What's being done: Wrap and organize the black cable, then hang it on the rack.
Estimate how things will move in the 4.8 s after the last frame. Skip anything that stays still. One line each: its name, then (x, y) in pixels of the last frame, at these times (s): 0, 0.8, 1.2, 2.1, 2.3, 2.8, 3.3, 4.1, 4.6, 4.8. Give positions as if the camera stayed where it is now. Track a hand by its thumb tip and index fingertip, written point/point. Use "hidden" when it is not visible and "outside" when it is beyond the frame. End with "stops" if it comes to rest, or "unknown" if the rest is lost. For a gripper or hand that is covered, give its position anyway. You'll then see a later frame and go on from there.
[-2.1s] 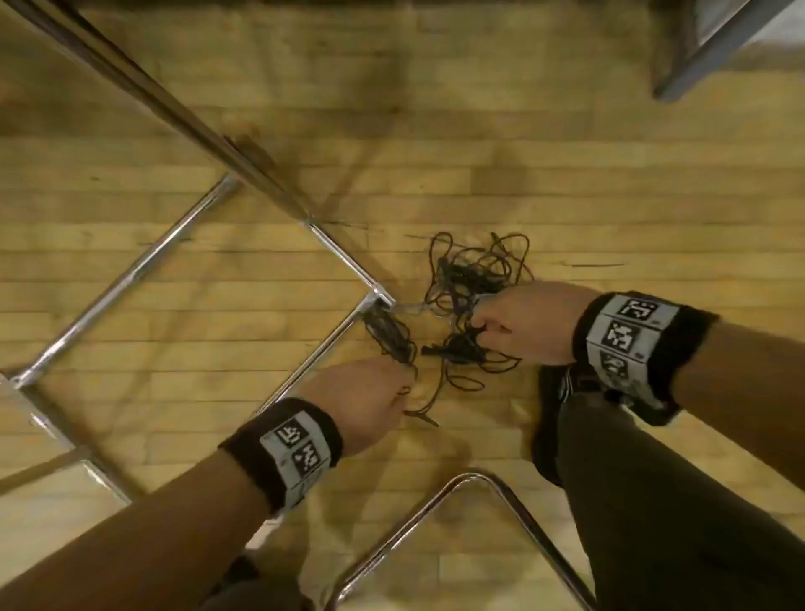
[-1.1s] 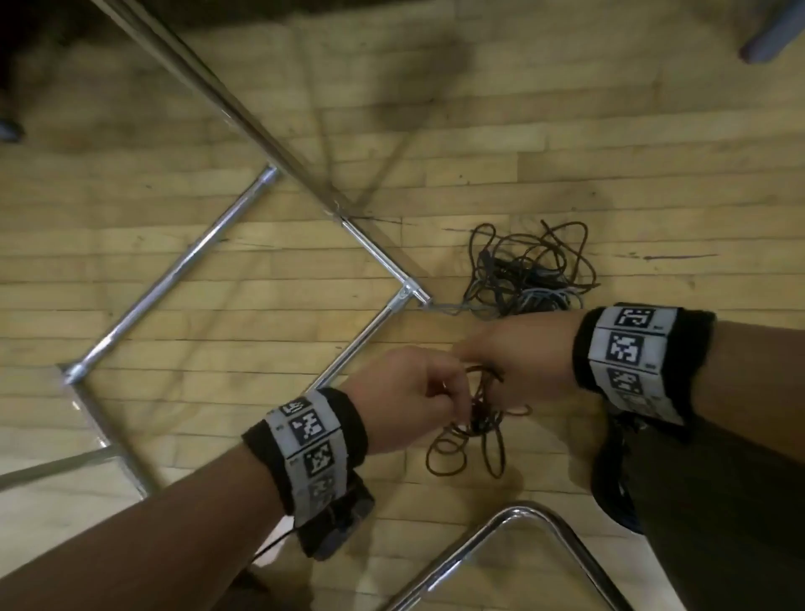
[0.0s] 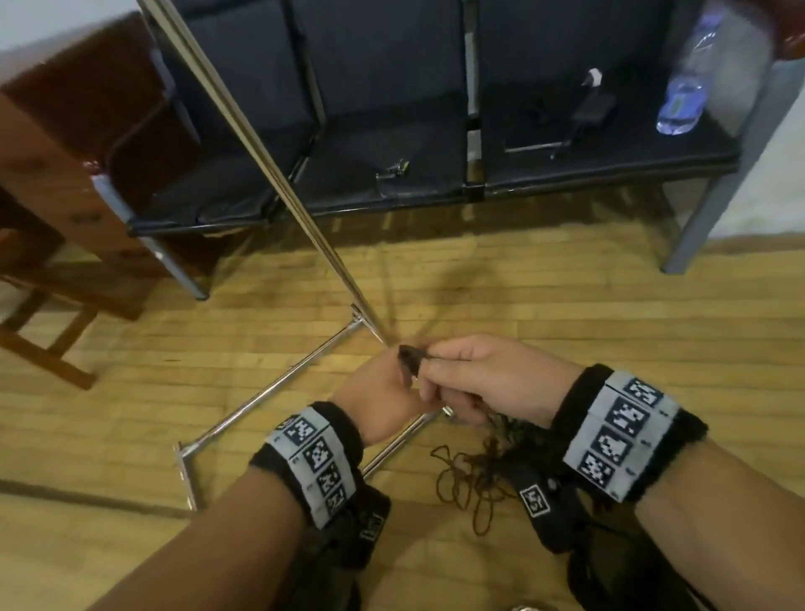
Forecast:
black cable with two handles (jump rope): (468, 460) (420, 320) (402, 354) (359, 361) (342, 352) (341, 399) (309, 428) (373, 405) (310, 327) (322, 349)
left hand: (451, 395)/(458, 378) (348, 309)/(354, 280) (391, 363)/(379, 377) (366, 364)/(376, 344) (332, 336)/(329, 354) (259, 343)/(261, 322) (251, 312)/(260, 334) (354, 342)/(350, 358) (220, 302)/(228, 315) (264, 319)/(275, 315)
right hand: (426, 365)/(431, 399) (418, 358)/(440, 386) (394, 356)/(404, 370) (361, 354)/(367, 379) (345, 349)/(361, 370) (371, 366)/(382, 383) (353, 359)/(363, 376) (353, 350)/(368, 373) (417, 340)/(440, 363) (385, 339)/(397, 361)

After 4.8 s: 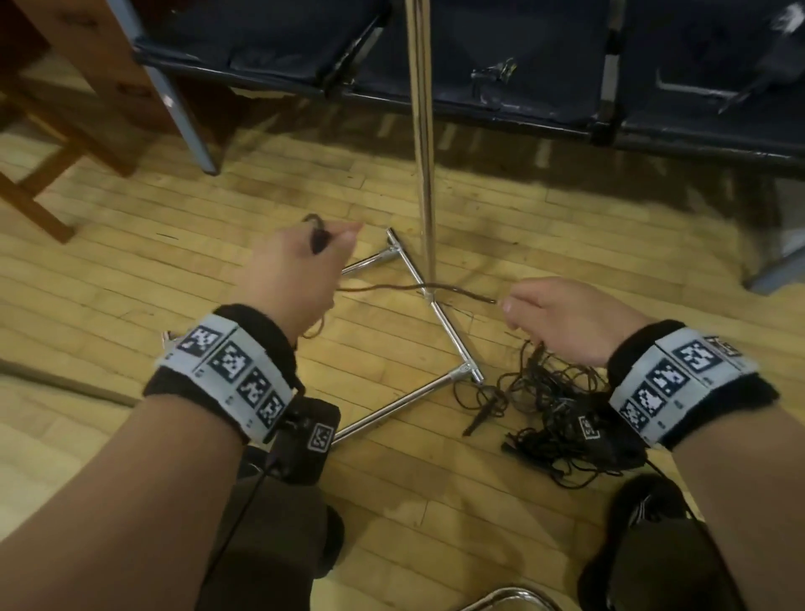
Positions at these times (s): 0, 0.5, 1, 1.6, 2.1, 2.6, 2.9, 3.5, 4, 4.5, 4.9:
black cable with two handles (jump rope): (402, 287) (457, 365) (338, 280) (422, 382) (393, 275) (389, 314) (413, 349) (381, 307) (432, 352) (398, 319) (392, 322)
left hand: (350, 228)/(364, 226) (433, 273)/(412, 302) (278, 198)/(294, 220) (442, 296)/(416, 318) (250, 189)/(263, 215) (298, 219)/(308, 248) (416, 284)/(422, 253) (333, 177)/(340, 204) (458, 291)/(465, 273) (394, 215)/(394, 237) (363, 212)/(365, 228)
right hand: (500, 299)/(507, 331) (454, 307)/(456, 330) (503, 326)/(510, 346) (439, 305)/(449, 340) (494, 315)/(507, 342) (458, 274)/(456, 307) (431, 271)/(431, 311) (485, 315)/(490, 339) (465, 302)/(463, 324) (503, 315)/(497, 330) (495, 332)/(498, 333)

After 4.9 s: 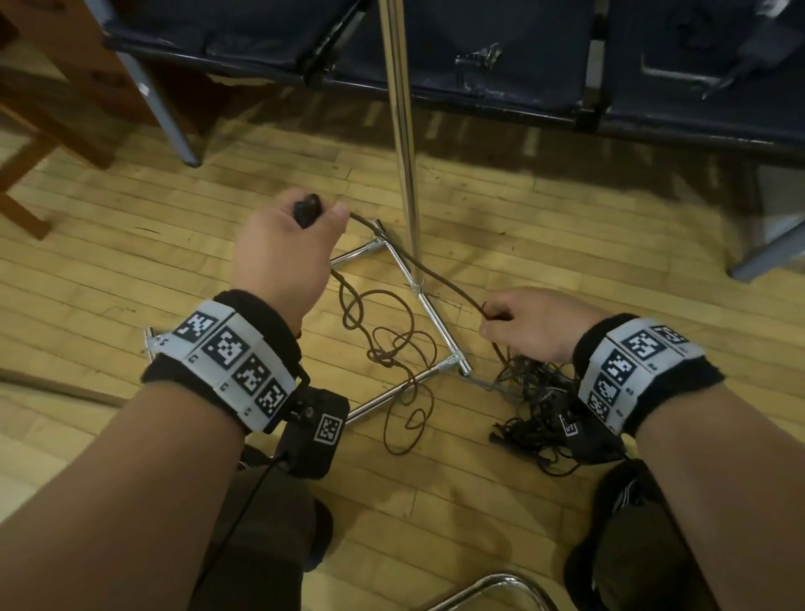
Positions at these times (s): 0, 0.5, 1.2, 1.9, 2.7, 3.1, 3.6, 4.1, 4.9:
black cable with two handles (jump rope): (371, 315) (452, 334) (437, 312) (419, 304) (427, 341) (448, 343) (418, 281) (393, 322) (436, 319)
left hand: (337, 201)/(340, 218) (466, 300)/(451, 308) (441, 274)/(442, 289) (420, 279)/(425, 290) (445, 301)/(464, 230) (480, 235)/(484, 242) (383, 180)/(385, 203) (373, 273)/(372, 301) (456, 288)/(446, 276)
right hand: (477, 323)/(480, 324) (455, 283)/(459, 290) (478, 278)/(463, 270) (481, 262)/(461, 276) (453, 286)/(453, 288) (472, 280)/(477, 312) (443, 326)/(445, 349) (466, 269)/(456, 307) (485, 229)/(461, 228)

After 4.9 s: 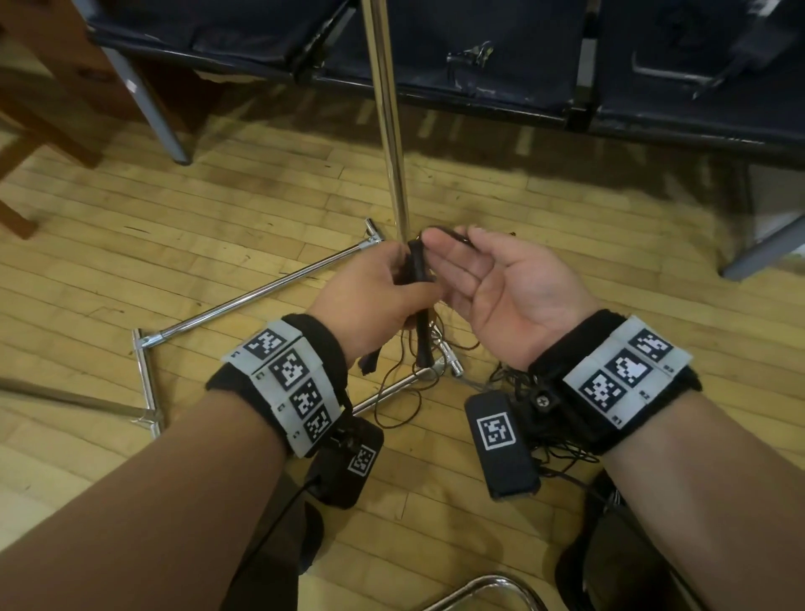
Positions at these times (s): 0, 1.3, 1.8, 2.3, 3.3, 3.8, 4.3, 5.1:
black cable with two handles (jump rope): (421, 321) (404, 291) (466, 277) (458, 288) (465, 342) (475, 310) (469, 276) (525, 366)
left hand: (441, 290)/(432, 277) (386, 234)/(393, 229) (453, 256)/(464, 251) (447, 210)/(441, 184) (465, 363)/(459, 344) (474, 341)/(463, 340) (476, 306)/(469, 312) (520, 394)/(503, 392)
right hand: (470, 230)/(446, 228) (473, 340)/(470, 254) (450, 314)/(436, 323) (467, 274)/(444, 305) (456, 324)/(468, 342) (514, 297)/(508, 318) (501, 283)/(494, 297) (502, 304)/(506, 315)

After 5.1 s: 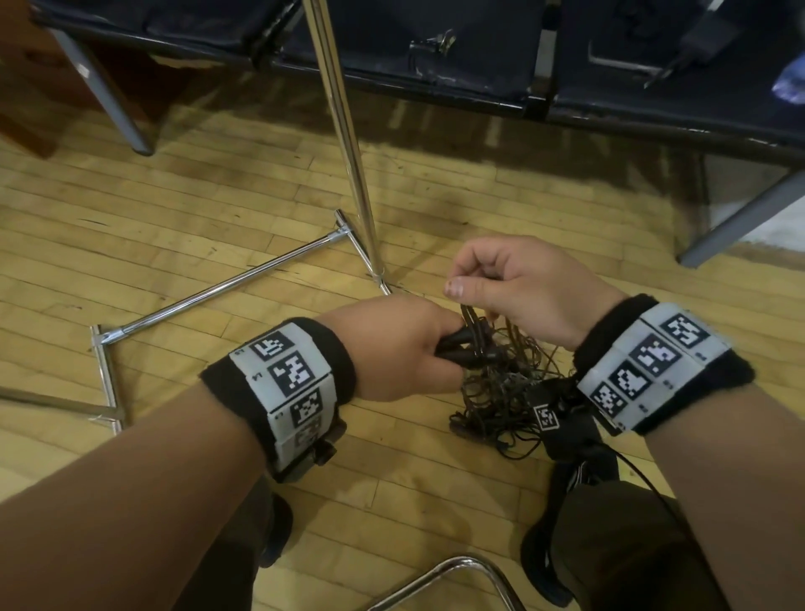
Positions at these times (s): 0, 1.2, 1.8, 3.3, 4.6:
black cable with two handles (jump rope): (468, 343) (472, 275) (429, 359) (464, 354) (411, 252)
left hand: (464, 371)/(447, 369) (472, 311)/(456, 311) (410, 360)/(397, 357) (443, 368)/(447, 342) (423, 245)/(422, 266)
right hand: (445, 282)/(450, 293) (473, 247)/(468, 280) (410, 335)/(420, 349) (451, 329)/(435, 327) (452, 305)/(449, 329)

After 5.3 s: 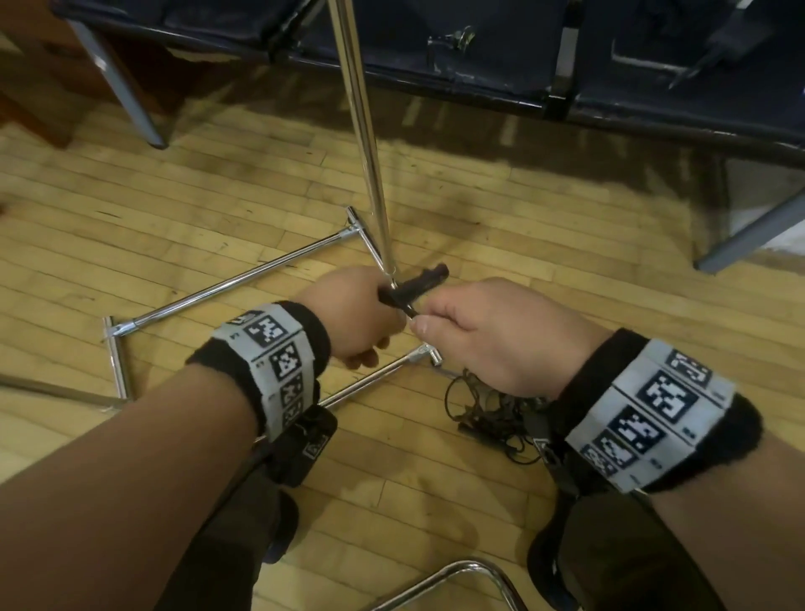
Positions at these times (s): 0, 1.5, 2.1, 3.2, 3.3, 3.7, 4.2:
black cable with two handles (jump rope): (402, 292) (417, 269) (460, 386) (441, 348) (447, 370) (410, 315) (433, 276)
left hand: (401, 314)/(400, 315) (432, 320)/(428, 281) (449, 415)/(439, 392) (460, 356)/(440, 374) (447, 389)/(435, 393) (423, 324)/(411, 336) (445, 310)/(441, 291)
right hand: (411, 320)/(427, 346) (445, 323)/(454, 352) (460, 341)/(464, 347) (460, 345)/(454, 345) (449, 343)/(453, 347) (420, 308)/(435, 327) (443, 309)/(448, 338)

